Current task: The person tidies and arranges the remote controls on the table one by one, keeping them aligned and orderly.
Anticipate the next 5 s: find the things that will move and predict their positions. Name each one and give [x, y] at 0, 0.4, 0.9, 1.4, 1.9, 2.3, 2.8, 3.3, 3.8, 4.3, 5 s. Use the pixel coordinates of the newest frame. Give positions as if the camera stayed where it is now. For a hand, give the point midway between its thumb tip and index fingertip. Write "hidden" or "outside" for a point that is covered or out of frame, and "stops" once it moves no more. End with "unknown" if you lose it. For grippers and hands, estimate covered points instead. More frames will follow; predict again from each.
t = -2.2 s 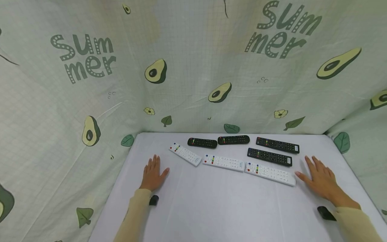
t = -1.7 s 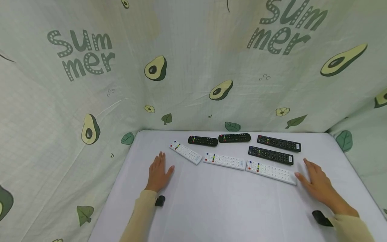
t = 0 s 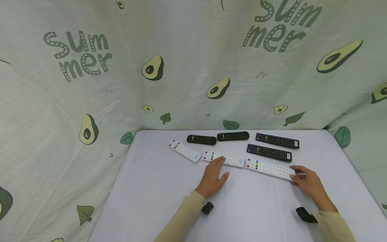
long white remote control: [270, 170] [270, 170] [270, 170] [271, 172] [273, 175] [271, 180] [261, 181] [243, 182] [226, 189] [211, 194] [193, 197]
right hand: [296, 175] [296, 175] [296, 175] [298, 178] [300, 181] [299, 186] [287, 189] [266, 192] [243, 202] [224, 210] [200, 214]

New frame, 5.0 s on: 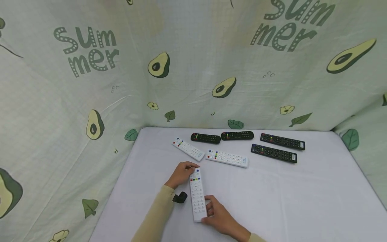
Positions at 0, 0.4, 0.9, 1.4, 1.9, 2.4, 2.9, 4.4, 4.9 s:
long white remote control: [198, 195] [192, 190] [186, 189] [187, 191] [190, 191] [195, 190] stops
left hand: [197, 170] [192, 168] [188, 167] [189, 168] [190, 168] [199, 166] [216, 168] [248, 166] [255, 161]
right hand: [203, 213] [195, 209] [189, 206] [189, 204] [204, 210] [235, 203] [255, 195] [299, 171] [307, 165]

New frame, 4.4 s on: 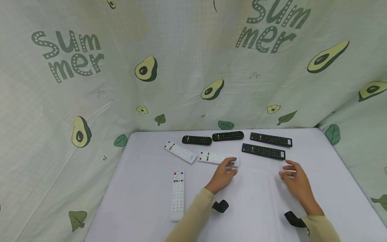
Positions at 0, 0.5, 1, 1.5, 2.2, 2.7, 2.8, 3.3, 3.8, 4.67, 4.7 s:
long black remote control: [264, 152] [264, 152] [264, 152] [264, 151] [266, 152] [268, 156] [269, 157] [270, 160] [264, 166] [239, 180] [237, 180]
left hand: [239, 165] [246, 160] [250, 155] [251, 153] [254, 150] [255, 152] [256, 152] [255, 155] [245, 157] [221, 163] [221, 163]
right hand: [287, 168] [295, 162] [292, 156] [289, 153] [287, 152] [291, 157] [291, 158] [294, 163] [289, 170] [258, 191] [256, 192]

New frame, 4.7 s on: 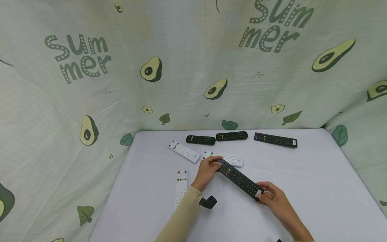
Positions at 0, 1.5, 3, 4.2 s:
long black remote control: [240, 179] [206, 193] [199, 193] [201, 201]
left hand: [224, 163] [203, 170] [201, 172] [216, 169]
right hand: [259, 192] [213, 211] [203, 209] [244, 193]

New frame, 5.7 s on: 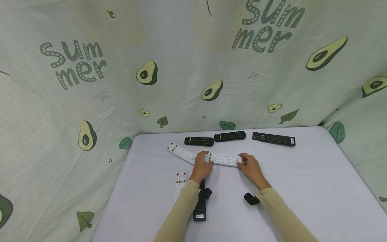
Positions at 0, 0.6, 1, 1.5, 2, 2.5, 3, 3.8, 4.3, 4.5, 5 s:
long white remote control: [223, 160] [227, 161] [229, 164] [233, 170] [233, 180] [229, 187] [224, 193] [220, 198] stops
left hand: [211, 158] [213, 159] [214, 158] [214, 159] [216, 161] [218, 164] [220, 167] [219, 171] [219, 173] stops
right hand: [241, 160] [247, 163] [251, 166] [255, 177] [251, 192] [243, 204] [237, 212] [229, 218] stops

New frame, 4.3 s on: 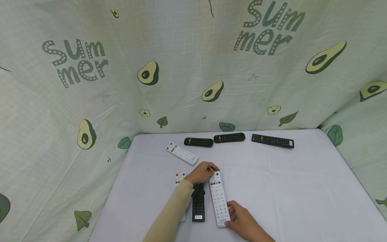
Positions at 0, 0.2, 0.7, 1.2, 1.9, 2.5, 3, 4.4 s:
long white remote control: [219, 198] [218, 198] [218, 198] [220, 207] stops
left hand: [218, 173] [218, 174] [220, 175] [225, 171] [235, 164] [241, 159] [244, 156] [253, 151]
right hand: [227, 218] [227, 218] [229, 216] [249, 195] [283, 165] [301, 147] [298, 140] [294, 143]

